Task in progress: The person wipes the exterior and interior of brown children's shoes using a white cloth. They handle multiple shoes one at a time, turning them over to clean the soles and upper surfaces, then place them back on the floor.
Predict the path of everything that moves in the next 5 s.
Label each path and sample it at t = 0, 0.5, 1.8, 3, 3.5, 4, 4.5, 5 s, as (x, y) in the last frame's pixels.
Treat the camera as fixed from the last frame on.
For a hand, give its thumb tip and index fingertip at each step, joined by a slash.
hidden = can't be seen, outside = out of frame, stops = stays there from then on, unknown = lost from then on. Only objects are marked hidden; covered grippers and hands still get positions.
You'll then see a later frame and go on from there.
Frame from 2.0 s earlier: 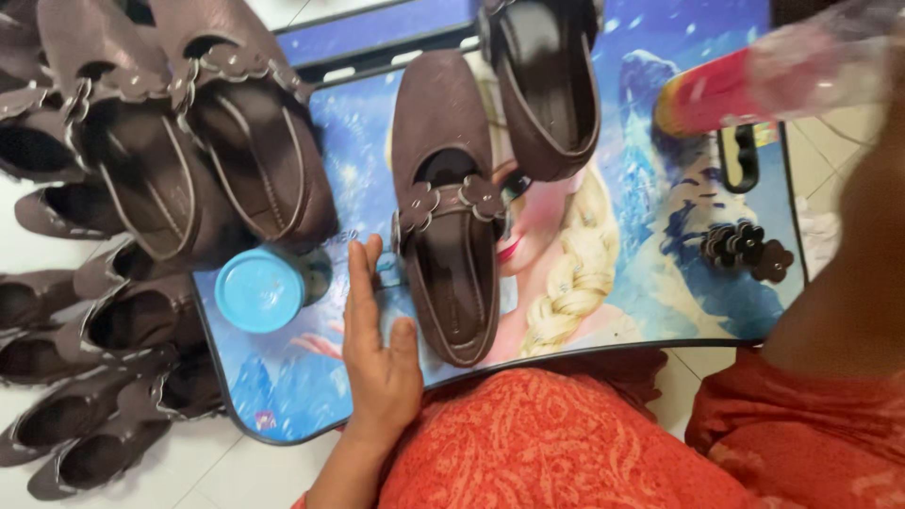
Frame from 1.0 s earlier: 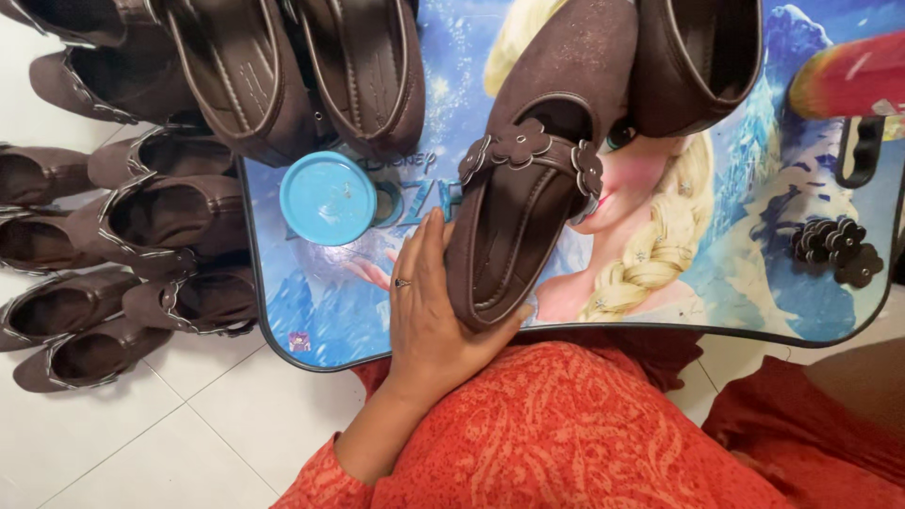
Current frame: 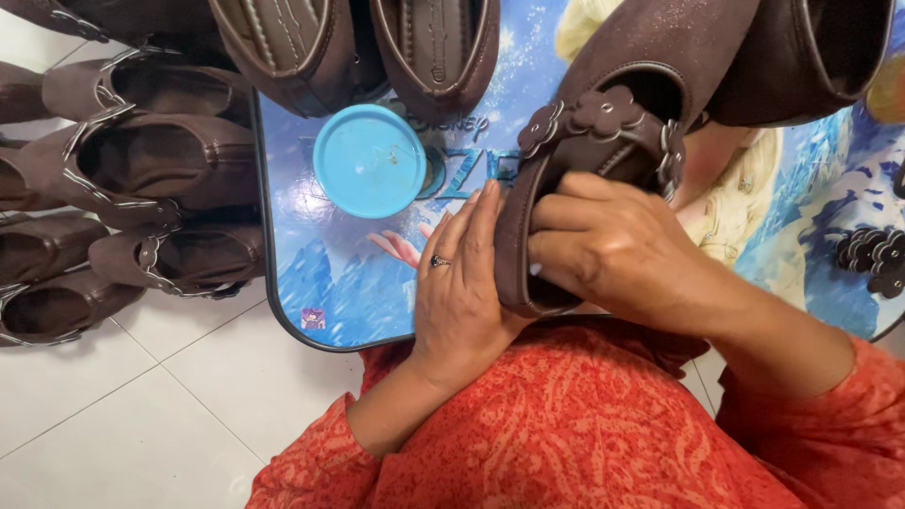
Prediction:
brown shoe with flower strap: (615, 127) (610, 137) (644, 137) (592, 128) (545, 105) (524, 108) (540, 111) (554, 122)
small white cloth: (536, 267) hidden (531, 293) (751, 173) (589, 206) (547, 211) (587, 216) (579, 189)
left hand: (548, 291)/(484, 187) (531, 292)/(473, 188) (551, 290)/(452, 203) (448, 233)/(503, 182) (400, 198)/(522, 208) (387, 201)/(502, 226) (398, 203)/(503, 212) (407, 215)/(486, 196)
right hand: (548, 255)/(544, 246) (565, 251)/(549, 241) (548, 300)/(540, 281) (780, 130)/(803, 118) (581, 225)/(583, 199) (568, 212)/(570, 178) (583, 206)/(590, 178) (594, 209)/(591, 177)

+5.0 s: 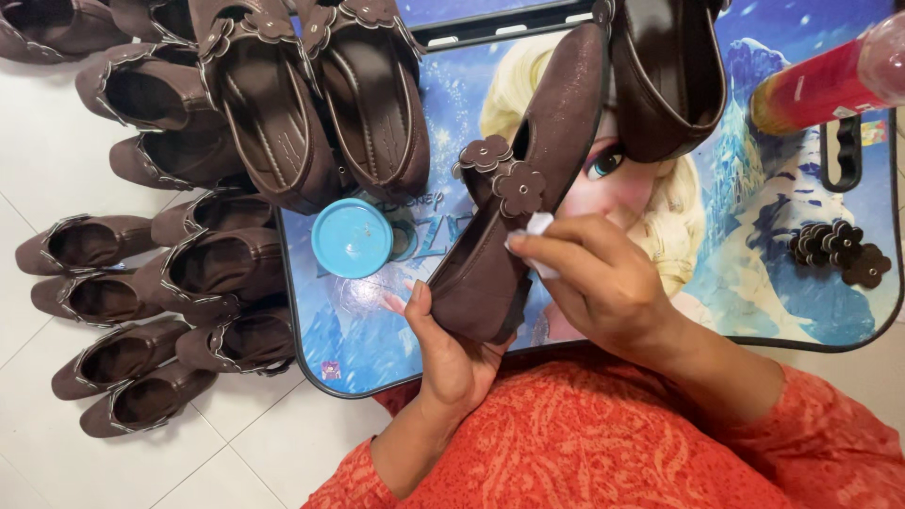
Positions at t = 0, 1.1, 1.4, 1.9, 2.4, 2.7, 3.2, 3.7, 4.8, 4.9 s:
brown shoe with flower strap: (523, 191) (517, 190) (515, 185) (513, 185) (510, 186) (532, 176) (581, 154) (597, 147) (546, 188) (548, 185)
small white cloth: (534, 240) (624, 146) (623, 169) (603, 159) (580, 148) (603, 230) (624, 295) (659, 285) (603, 300) (599, 302)
left hand: (413, 284)/(480, 259) (409, 284)/(478, 262) (406, 285)/(476, 264) (404, 285)/(473, 263) (406, 279)/(477, 256) (436, 264)/(512, 245) (507, 221)/(581, 203) (522, 222)/(613, 209) (458, 239)/(527, 211) (464, 240)/(518, 207)
right hand: (554, 254)/(537, 230) (617, 183)/(611, 153) (606, 176)/(597, 141) (602, 172)/(592, 138) (602, 180)/(589, 142) (598, 229)/(596, 205) (605, 312)/(592, 306) (649, 283)/(649, 281) (619, 297)/(628, 291) (595, 314)/(599, 310)

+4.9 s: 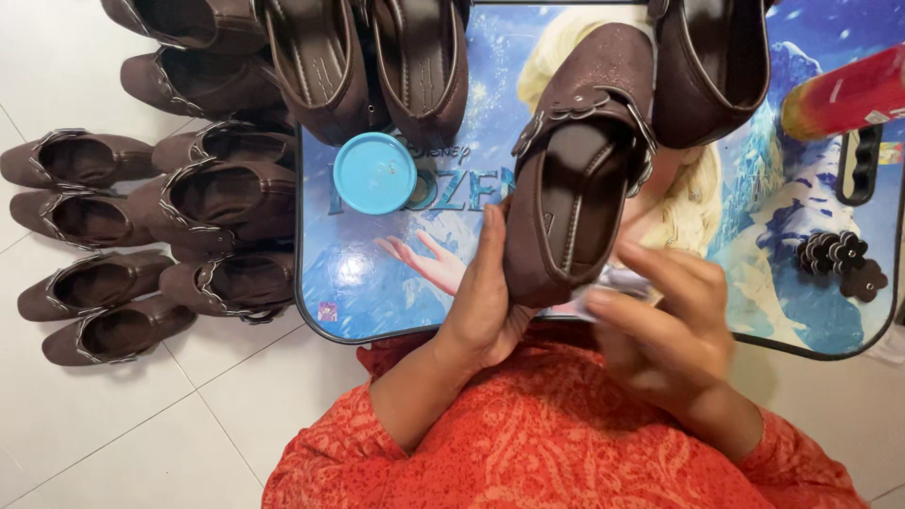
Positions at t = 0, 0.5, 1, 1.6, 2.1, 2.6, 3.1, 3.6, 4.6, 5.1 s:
brown shoe with flower strap: (580, 163) (567, 205) (517, 248) (531, 268) (521, 261) (523, 87) (593, 1) (593, 1) (583, 7) (348, 21)
brown shoe with flower strap: (710, 64) (710, 64) (710, 64) (710, 64) (710, 64) (710, 64) (710, 64) (710, 64) (713, 14) outside
small white cloth: (611, 287) (691, 247) (603, 210) (639, 189) (644, 192) (654, 227) (637, 245) (690, 247) (636, 199) (664, 201)
left hand: (483, 209)/(539, 188) (474, 243)/(504, 216) (433, 279)/(461, 252) (448, 314)/(462, 272) (431, 301)/(450, 267) (444, 165)/(495, 147) (530, 100)/(501, 48) (446, 143)/(401, 94) (695, 36)/(648, 40) unknown
right hand: (604, 299)/(611, 294) (682, 229)/(675, 214) (610, 186)/(605, 168) (649, 162)/(646, 149) (675, 176)/(678, 158) (664, 212)/(669, 190) (654, 234)/(655, 214) (728, 237)/(703, 211) (663, 199)/(656, 173) (676, 205)/(662, 186)

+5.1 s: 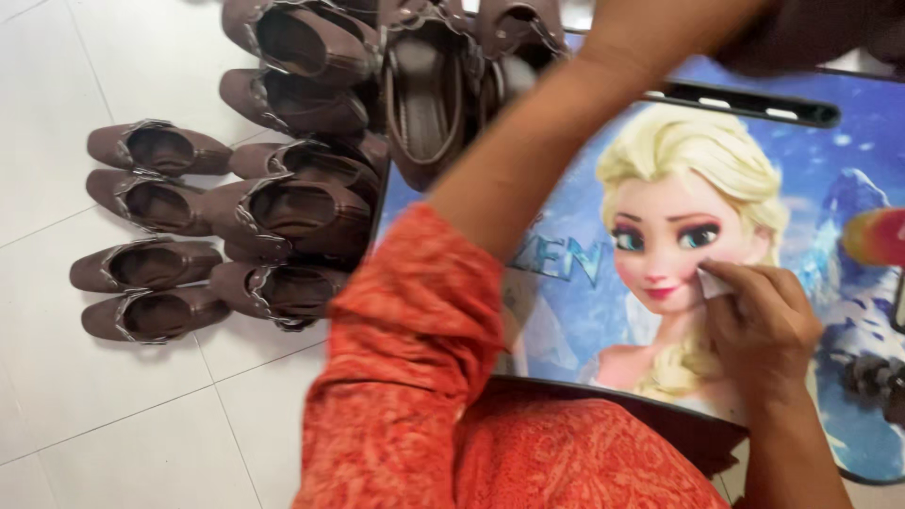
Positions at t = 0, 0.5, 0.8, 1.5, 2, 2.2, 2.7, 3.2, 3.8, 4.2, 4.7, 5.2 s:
brown shoe with flower strap: (439, 70) (216, 48) (65, 34) (162, 113) (149, 103) (168, 105) stops
brown shoe with flower strap: (513, 58) outside outside (187, 63) stops
brown shoe with flower strap: (520, 49) (520, 49) (520, 49) (520, 49) (520, 49) (520, 49) (544, 61) (594, 73) (662, 227) (679, 223) (671, 225) (667, 225)
small white cloth: (711, 283) (749, 315) (752, 321) (756, 332) (760, 341) (745, 322) outside outside outside outside outside outside
plastic bottle with red label and yellow cap: (877, 236) (877, 236) (877, 236) (877, 236) (877, 236) (877, 236) (877, 236) (877, 236) outside (877, 315) (887, 239) (886, 253)
right hand: (722, 288)/(712, 268) (536, 307)/(499, 299) (541, 346)/(497, 345) (543, 368)/(514, 365) (695, 346)/(701, 326) (742, 330)/(741, 312) outside outside outside outside outside outside

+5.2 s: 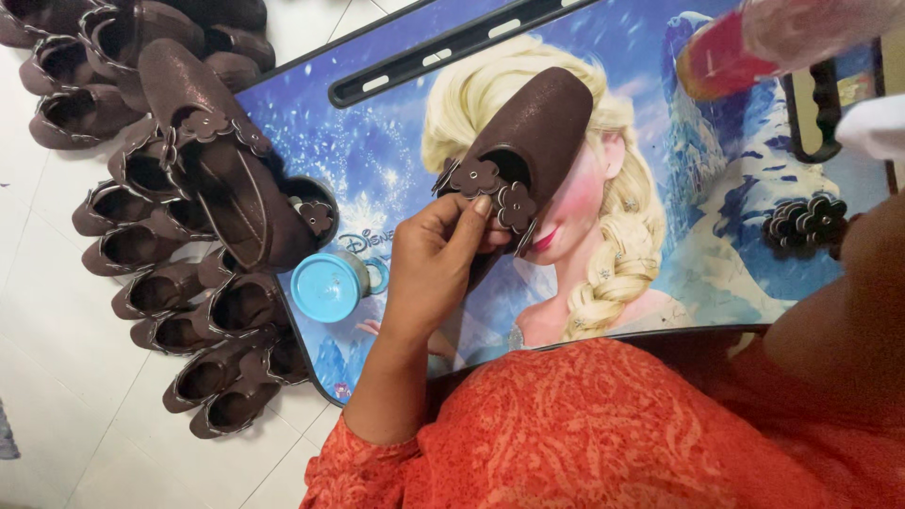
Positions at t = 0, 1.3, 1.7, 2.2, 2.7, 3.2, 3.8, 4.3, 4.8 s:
brown shoe with flower strap: (509, 167) (504, 175) (505, 174) (485, 178) (480, 197) (474, 182) (478, 183) (482, 180) (505, 183)
small white cloth: (874, 127) (550, 204) (563, 186) (621, 189) (538, 239) (513, 246) (549, 256) (589, 231) (576, 239)
left hand: (484, 201)/(497, 221) (490, 201)/(503, 219) (493, 200)/(499, 214) (464, 221)/(481, 213) (464, 225)/(482, 225) (444, 195)/(468, 190) (447, 195)/(468, 183) (473, 284)/(462, 249) (549, 347)/(475, 263)
right hand: (830, 132)/(848, 107) (545, 207)/(539, 192) (559, 185)/(559, 169) (590, 181)/(600, 166) (521, 229)/(516, 207) (538, 240)/(511, 225) (562, 260)/(534, 244) (575, 230)/(570, 217) (563, 225)/(558, 203)

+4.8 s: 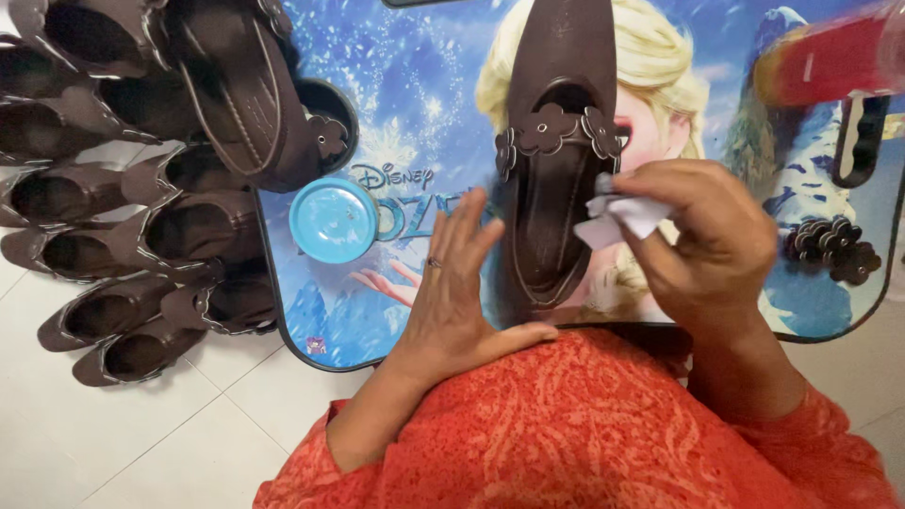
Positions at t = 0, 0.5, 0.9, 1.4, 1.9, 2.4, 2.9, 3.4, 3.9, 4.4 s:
brown shoe with flower strap: (559, 141) (564, 141) (567, 145) (570, 175) (580, 166) (654, 238) (656, 236) (656, 241) (638, 194) (630, 205)
small white cloth: (622, 216) (596, 231) (580, 240) (645, 247) (682, 110) (795, 137) (716, 227) (740, 203) (638, 246) (874, 95)
left hand: (552, 327)/(505, 224) (546, 312)/(501, 201) (544, 309)/(502, 198) (559, 331)/(539, 256) (533, 76)/(483, 36) (664, 202)/(673, 54) (686, 242)/(707, 49) (696, 219)/(704, 31) (669, 197)/(665, 27) (619, 115)/(618, 14)
right hand: (608, 199)/(616, 173) (549, 224)/(554, 221) (594, 233)/(570, 222) (639, 250)/(620, 229) (673, 118)/(681, 84) (721, 134)/(750, 109) (704, 195)/(717, 159) (703, 184)/(721, 151) (637, 199)/(648, 175) (852, 76)/(900, 35)

